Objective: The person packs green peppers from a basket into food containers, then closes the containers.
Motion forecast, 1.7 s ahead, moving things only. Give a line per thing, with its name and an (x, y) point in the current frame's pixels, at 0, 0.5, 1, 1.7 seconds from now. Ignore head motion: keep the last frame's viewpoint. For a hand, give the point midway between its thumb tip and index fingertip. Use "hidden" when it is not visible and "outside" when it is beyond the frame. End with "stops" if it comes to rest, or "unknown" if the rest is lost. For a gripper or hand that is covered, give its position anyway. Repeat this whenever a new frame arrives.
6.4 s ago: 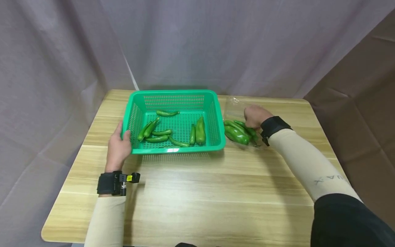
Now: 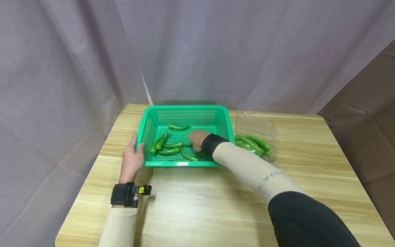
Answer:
small curved green pepper: (195, 148) (196, 144) (198, 132) (203, 126)
right hand: (202, 146) (203, 140) (208, 131) (215, 128)

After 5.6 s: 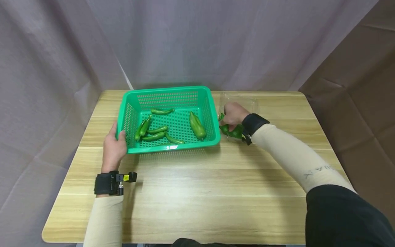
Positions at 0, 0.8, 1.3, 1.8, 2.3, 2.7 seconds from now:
right hand: (229, 124) (228, 126) (227, 122) (226, 123) (226, 122) (216, 104)

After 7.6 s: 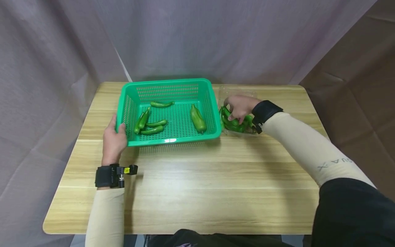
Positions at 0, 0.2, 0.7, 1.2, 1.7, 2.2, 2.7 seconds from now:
right hand: (233, 112) (232, 112) (230, 116) (230, 119) (229, 120) (228, 109) (186, 106)

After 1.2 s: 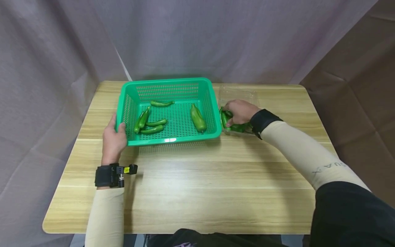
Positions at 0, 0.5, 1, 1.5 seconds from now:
right hand: (230, 119) (230, 120) (228, 108) (186, 106)

